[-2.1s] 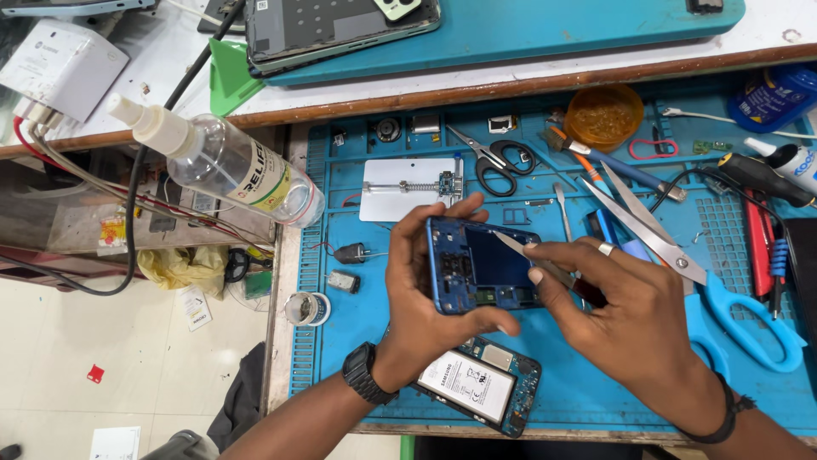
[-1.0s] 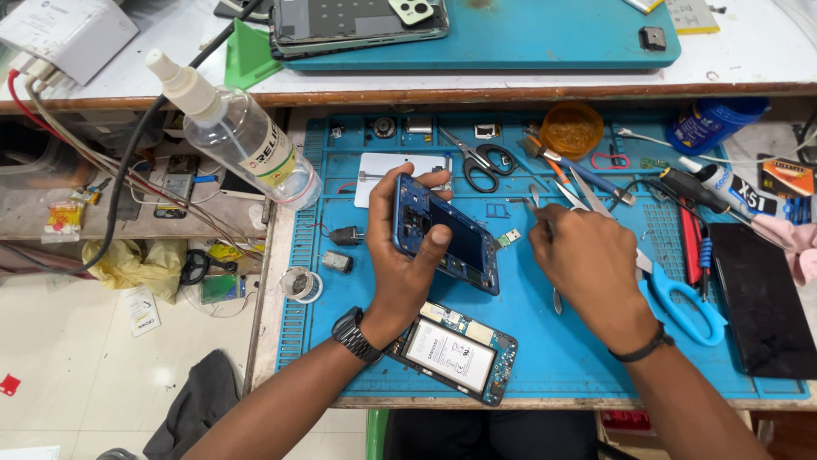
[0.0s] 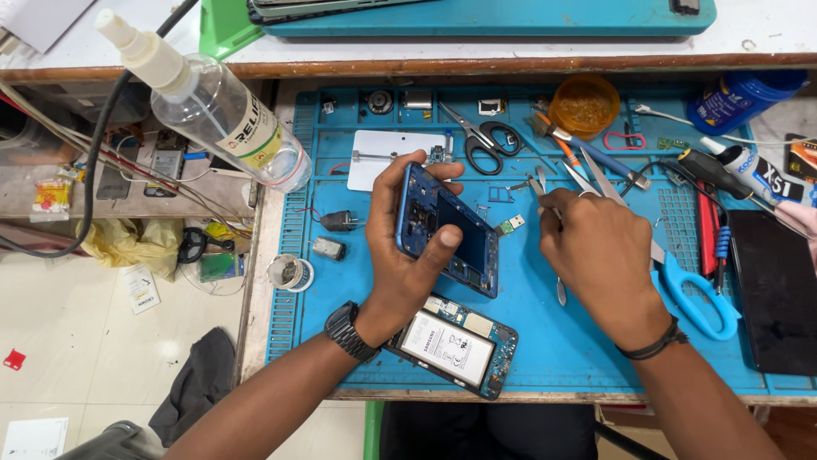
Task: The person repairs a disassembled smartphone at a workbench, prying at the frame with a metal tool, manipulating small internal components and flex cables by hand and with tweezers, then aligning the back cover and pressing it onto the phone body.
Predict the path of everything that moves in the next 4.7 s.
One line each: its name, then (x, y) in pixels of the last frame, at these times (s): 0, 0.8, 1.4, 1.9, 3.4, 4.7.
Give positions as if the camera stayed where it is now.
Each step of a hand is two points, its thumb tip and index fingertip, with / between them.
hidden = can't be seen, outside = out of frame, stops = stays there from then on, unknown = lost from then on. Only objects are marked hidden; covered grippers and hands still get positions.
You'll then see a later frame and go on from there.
blue phone back housing: (447, 231) (446, 222) (427, 230) (422, 237) (490, 284) (503, 294)
metal tweezers with dark red handle: (544, 195) (594, 176) (574, 192) (681, 219) (617, 421) (582, 311)
left hand: (460, 233)/(423, 155) (456, 226)/(417, 156) (400, 221)/(396, 156) (388, 226)/(387, 162) (492, 302)/(468, 212) (490, 385)/(500, 231)
right hand: (551, 212)/(548, 202) (586, 175)/(597, 159) (561, 198)/(580, 189) (722, 242)/(739, 227) (596, 403)/(608, 391) (554, 302)/(543, 266)

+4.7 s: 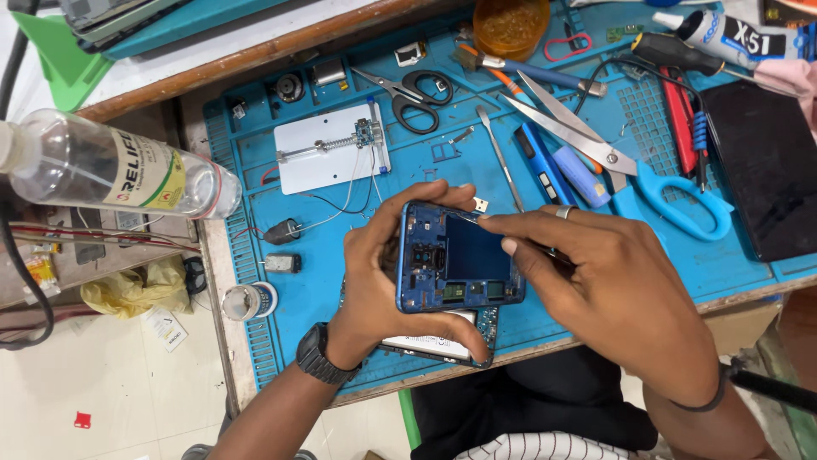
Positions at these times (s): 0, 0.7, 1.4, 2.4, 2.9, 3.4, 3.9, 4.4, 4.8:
blue phone back housing: (460, 259) (449, 247) (447, 247) (419, 241) (416, 241) (419, 238) (422, 244) (420, 243) (412, 239)
metal tweezers with dark red handle: (546, 250) (462, 223) (454, 216) (496, 235) (481, 221) (473, 212) (466, 203) (502, 201) (466, 196)
left hand: (471, 353)/(440, 195) (471, 326)/(428, 188) (468, 329)/(433, 189) (373, 217)/(415, 162) (372, 214)/(417, 160) (388, 228)/(418, 158) (389, 222)/(420, 163) (387, 222)/(419, 163) (367, 229)/(408, 157)
right hand: (517, 249)/(496, 216) (482, 254)/(464, 216) (488, 262)/(459, 219) (504, 237)/(489, 212) (507, 229)/(477, 198) (514, 244)/(472, 205) (539, 227)/(484, 199) (516, 211)/(497, 182) (460, 209)/(452, 189)

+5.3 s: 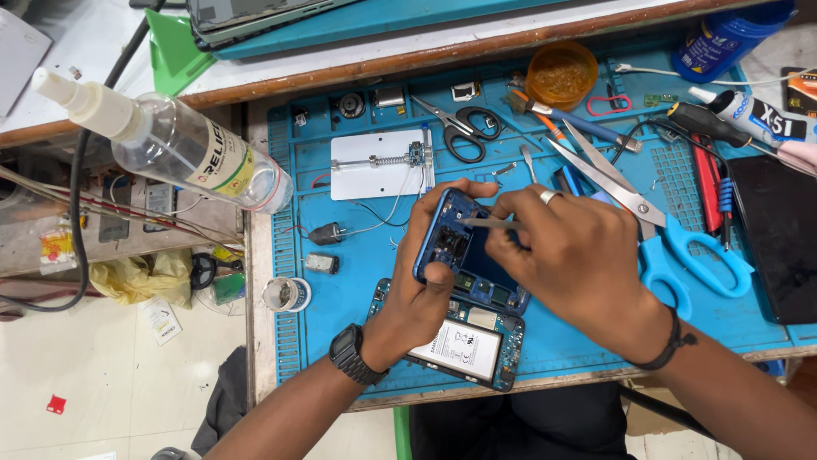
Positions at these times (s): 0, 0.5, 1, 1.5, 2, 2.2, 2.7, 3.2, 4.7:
blue phone back housing: (472, 254) (459, 243) (459, 245) (460, 247) (459, 248) (461, 255) (472, 270) (474, 252) (465, 252)
metal tweezers with dark red handle: (503, 225) (503, 206) (495, 209) (492, 216) (503, 216) (506, 223) (525, 237) (525, 232) (528, 245)
left hand: (438, 278)/(469, 183) (410, 233)/(445, 174) (415, 238)/(449, 174) (428, 264)/(449, 176) (404, 250)/(459, 184) (395, 243)/(457, 189) (400, 240)/(472, 203) (415, 260)/(460, 187) (425, 267)/(466, 194)
right hand: (495, 230)/(508, 222) (515, 211)/(521, 210) (507, 214)/(516, 211) (506, 238)/(510, 219) (524, 228)/(524, 214) (521, 230)/(520, 218) (504, 260)/(531, 243) (497, 237)/(504, 218) (495, 219)/(511, 211)

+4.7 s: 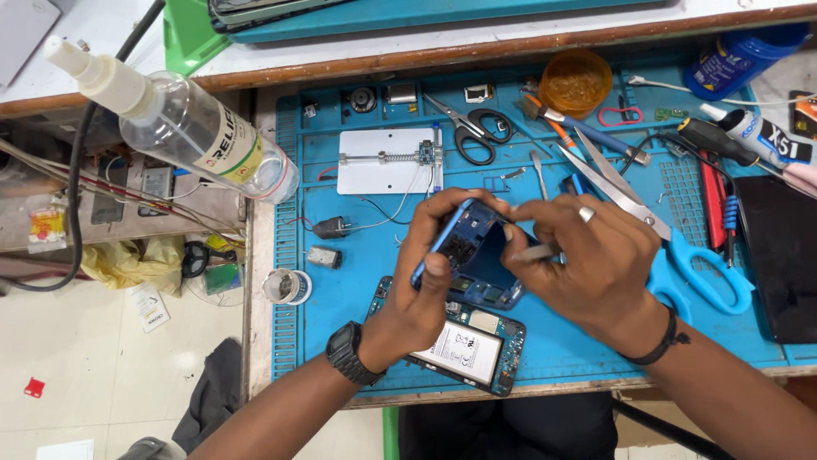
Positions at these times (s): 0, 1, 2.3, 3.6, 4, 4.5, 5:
blue phone back housing: (475, 256) (465, 257) (453, 248) (468, 234) (482, 231) (488, 227) (474, 210)
metal tweezers with dark red handle: (536, 253) (535, 259) (536, 282) (606, 235) (592, 241) (586, 236) (583, 261)
small copper flex cable: hidden hidden (490, 231) (533, 229) (523, 247) (519, 253) (516, 267)
left hand: (436, 268)/(478, 197) (429, 244)/(487, 197) (397, 218)/(464, 173) (442, 188)/(436, 156) (476, 210)/(449, 166) (486, 221)/(464, 179) (509, 262)/(502, 249)
right hand: (504, 225)/(522, 217) (506, 225)/(523, 224) (487, 234)/(513, 223) (548, 224)/(546, 228) (544, 240)/(537, 250) (545, 242)/(535, 260) (533, 271)/(536, 275)

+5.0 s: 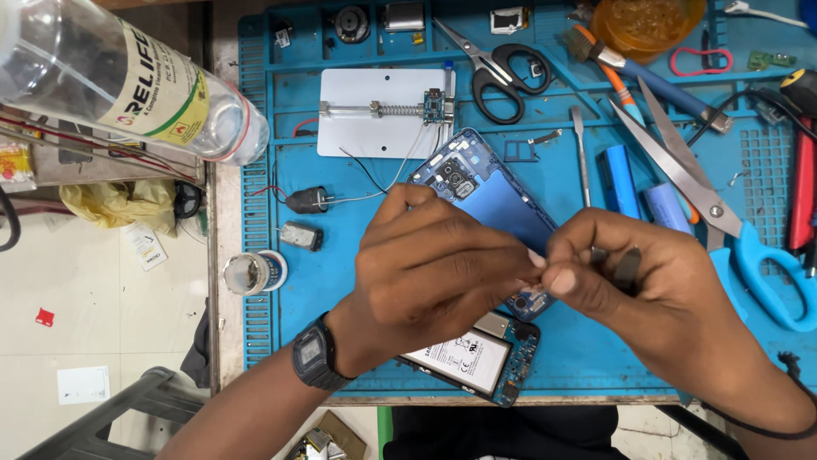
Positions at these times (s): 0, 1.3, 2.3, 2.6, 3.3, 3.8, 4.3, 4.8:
metal tweezers with dark red handle: (625, 268) (670, 337) (677, 321) (668, 316) (666, 322) (666, 323) (658, 331) (673, 331)
small copper flex cable: (537, 277) (530, 293) (528, 299) (525, 299) (513, 307) (510, 305) (508, 298) (513, 298)
left hand: (531, 281)/(525, 267) (518, 300)/(516, 284) (513, 304)/(516, 282) (520, 305)/(522, 282) (525, 307)/(524, 294) (519, 299)/(520, 290) (511, 283)/(516, 282) (513, 287)/(514, 278)
right hand: (558, 276)/(559, 277) (704, 306)/(665, 298) (637, 334)/(626, 297) (630, 310)/(615, 281) (616, 313)/(607, 283) (608, 313)/(596, 283) (603, 309)/(575, 288) (597, 313)/(587, 290)

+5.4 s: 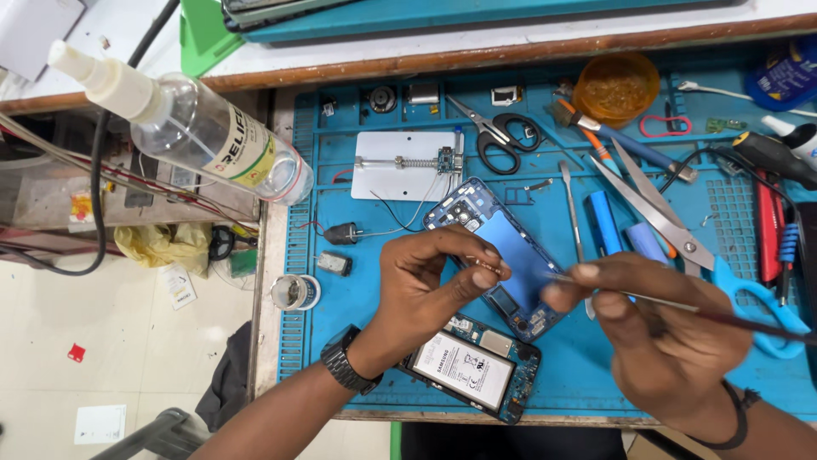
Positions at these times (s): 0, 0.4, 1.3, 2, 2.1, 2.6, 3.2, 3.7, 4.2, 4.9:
metal tweezers with dark red handle: (677, 307) (570, 316) (556, 295) (599, 293) (593, 291) (658, 259) (601, 269) (614, 267) (616, 268) (612, 257)
small copper flex cable: (490, 267) (503, 269) (532, 262) (470, 197) (460, 193) (458, 185) (528, 248) (530, 250) (531, 251) (522, 250)
left hand: (491, 276)/(491, 263) (509, 286)/(504, 271) (518, 278)/(526, 261) (457, 207)/(473, 198) (448, 203)/(462, 186) (443, 191)/(459, 174) (513, 259)/(521, 235) (513, 258)/(517, 235) (511, 259)/(515, 236) (504, 255)/(504, 234)
right hand: (605, 290)/(593, 267) (558, 300)/(559, 265) (541, 274)/(563, 258) (545, 258)/(549, 239) (544, 260)/(545, 242) (578, 246)/(555, 228) (544, 260)/(549, 236) (552, 257)/(558, 235) (553, 257)/(557, 235) (549, 251)/(551, 223)

